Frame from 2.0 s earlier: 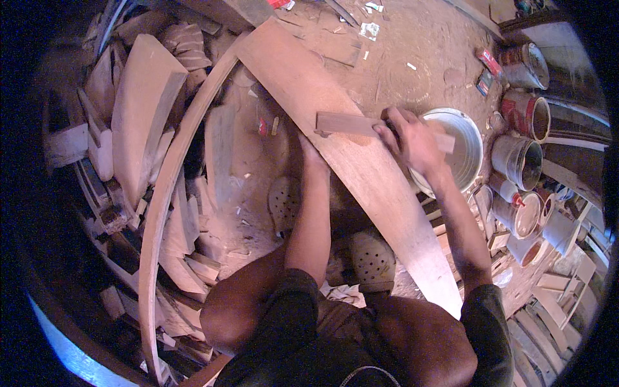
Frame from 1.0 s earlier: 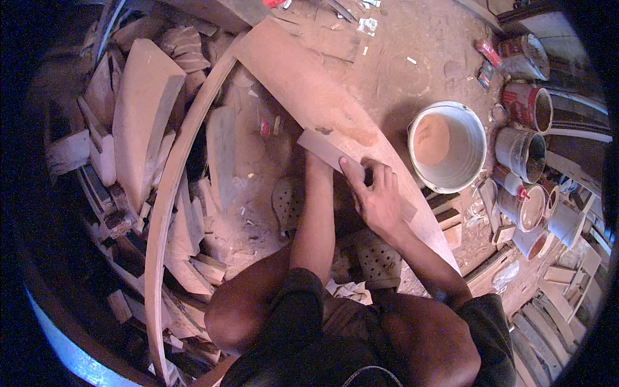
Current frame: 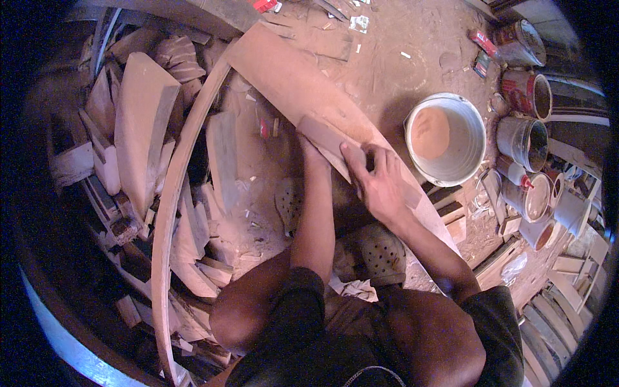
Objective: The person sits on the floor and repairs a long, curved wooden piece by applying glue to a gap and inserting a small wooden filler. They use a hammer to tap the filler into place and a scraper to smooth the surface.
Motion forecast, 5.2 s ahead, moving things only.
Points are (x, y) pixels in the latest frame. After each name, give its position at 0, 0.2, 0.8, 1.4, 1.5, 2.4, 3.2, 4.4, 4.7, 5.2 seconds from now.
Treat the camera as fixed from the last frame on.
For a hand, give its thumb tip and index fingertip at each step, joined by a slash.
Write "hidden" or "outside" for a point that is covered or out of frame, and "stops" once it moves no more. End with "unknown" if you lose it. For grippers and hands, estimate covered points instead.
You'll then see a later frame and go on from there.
flat brown scraper strip: (356, 158) (362, 151) (369, 146) (374, 144) (371, 142) (364, 152) (370, 130) (366, 168) (377, 104) (375, 117)
right hand: (362, 172)/(347, 144) (367, 171)/(352, 141) (371, 163)/(357, 136) (376, 166)/(366, 137) (374, 161)/(364, 133) (367, 166)/(354, 141) (373, 148)/(364, 121) (373, 175)/(370, 149) (375, 121)/(373, 94) (373, 132)/(374, 109)

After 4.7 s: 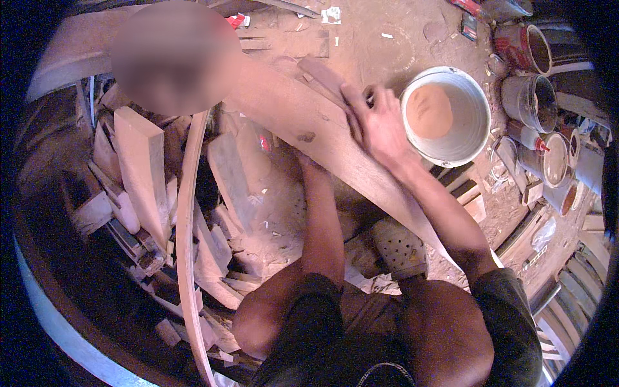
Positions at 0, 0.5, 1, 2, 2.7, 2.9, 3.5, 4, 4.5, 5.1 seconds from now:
flat brown scraper strip: (352, 100) (353, 113) (363, 172) (366, 167) stops
small white glue bottle: hidden hidden hidden (475, 132) (400, 104) (354, 127) (355, 110) stops
right hand: (354, 118)/(344, 91) (354, 130)/(348, 106) (394, 170)/(396, 148) (469, 124)/(476, 129) (401, 116)/(398, 107) (353, 131)/(347, 127) (349, 112)/(355, 109) stops

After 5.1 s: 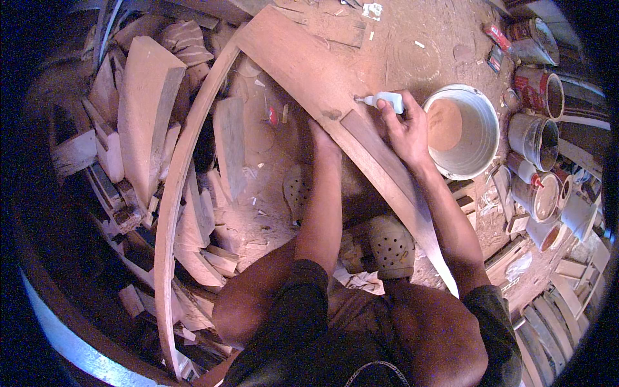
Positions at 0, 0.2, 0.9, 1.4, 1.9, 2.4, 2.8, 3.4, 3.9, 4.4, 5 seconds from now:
small white glue bottle: (387, 102) (387, 103) (387, 103) (387, 103) (426, 102) (462, 117) (461, 121) (401, 109) (408, 99) (396, 98) (393, 97)
left hand: (312, 101)/(329, 88) (312, 103)/(326, 91) (311, 103)/(326, 90) (309, 102)/(326, 90) (311, 107)/(325, 97) (306, 113)/(318, 106) (302, 115)/(315, 107) (310, 110)/(323, 101) (310, 109)/(321, 99) stops
right hand: (382, 103)/(385, 102) (382, 104)/(385, 102) (381, 105)/(384, 103) (383, 104)/(384, 103) (425, 106)/(424, 101) (460, 121)/(457, 115) (459, 123)/(454, 118) (400, 112)/(398, 112) (415, 98)/(404, 102) (396, 97)/(390, 98) (393, 98)/(390, 98)

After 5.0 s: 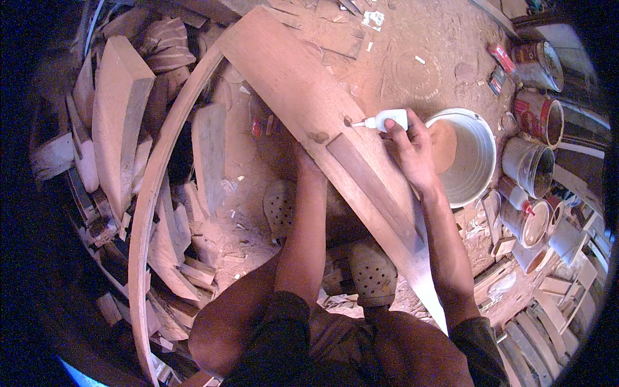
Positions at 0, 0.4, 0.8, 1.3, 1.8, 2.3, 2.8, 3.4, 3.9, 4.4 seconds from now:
small white glue bottle: (389, 120) (390, 122) (388, 121) (389, 122) (390, 125) (396, 130) (404, 129) (385, 115) stops
right hand: (388, 121)/(385, 120) (388, 122)/(386, 124) (386, 123)/(385, 125) (386, 124)/(386, 127) (388, 127)/(386, 129) (394, 131)/(392, 131) (403, 128)/(397, 127) (383, 117)/(381, 116) (381, 116)/(380, 116) (378, 114)/(379, 113)

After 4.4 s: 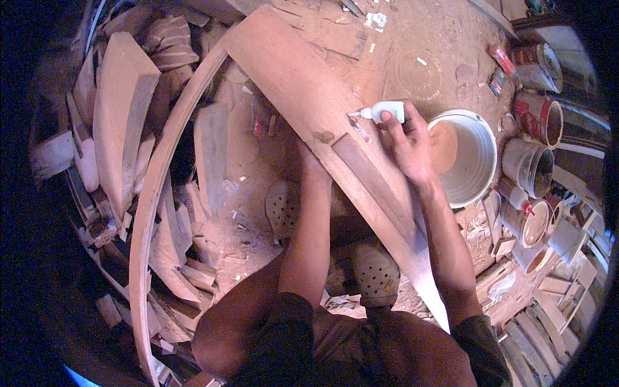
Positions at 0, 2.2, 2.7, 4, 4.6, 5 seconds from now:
small white glue bottle: (386, 112) (491, 202) (478, 190) (496, 205) stops
left hand: (306, 120)/(319, 109) (305, 196)/(318, 203) (282, 210)/(291, 217) (273, 165)/(283, 166) (228, 166)/(251, 166) (332, 208)/(328, 176)
right hand: (382, 114)/(383, 114) (486, 203)/(487, 200) (472, 187)/(476, 193) (484, 224)/(492, 221) (451, 296)/(457, 302) (368, 328)/(367, 332)

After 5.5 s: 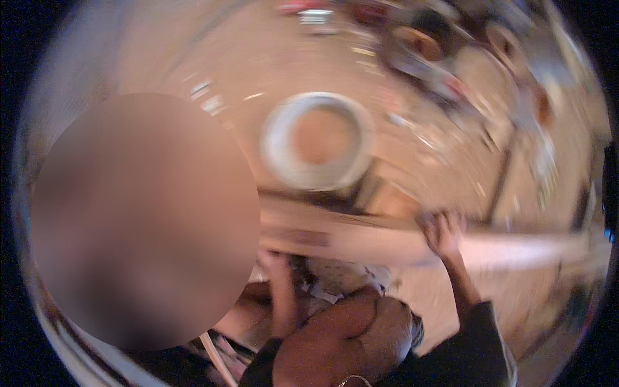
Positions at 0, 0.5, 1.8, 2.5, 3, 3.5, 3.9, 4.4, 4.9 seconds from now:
dark metal chisel: hidden hidden (32, 197) (47, 200) (68, 274) (243, 346) (238, 252) (229, 201) (275, 244)
left hand: (253, 233)/(261, 223) (281, 241)/(286, 234) (245, 321)/(252, 303) outside (242, 369)/(245, 362) (207, 365)/(217, 358) (247, 260)/(232, 245) (295, 253)/(282, 239) (302, 276)/(291, 277)
right hand: (428, 225)/(435, 216) (349, 170)/(354, 155) (335, 182)/(349, 166) (32, 209)/(28, 206) (95, 325)/(90, 301) (272, 355)/(293, 359) (271, 269)/(288, 269) (250, 224)/(259, 218) (314, 251)/(292, 232)

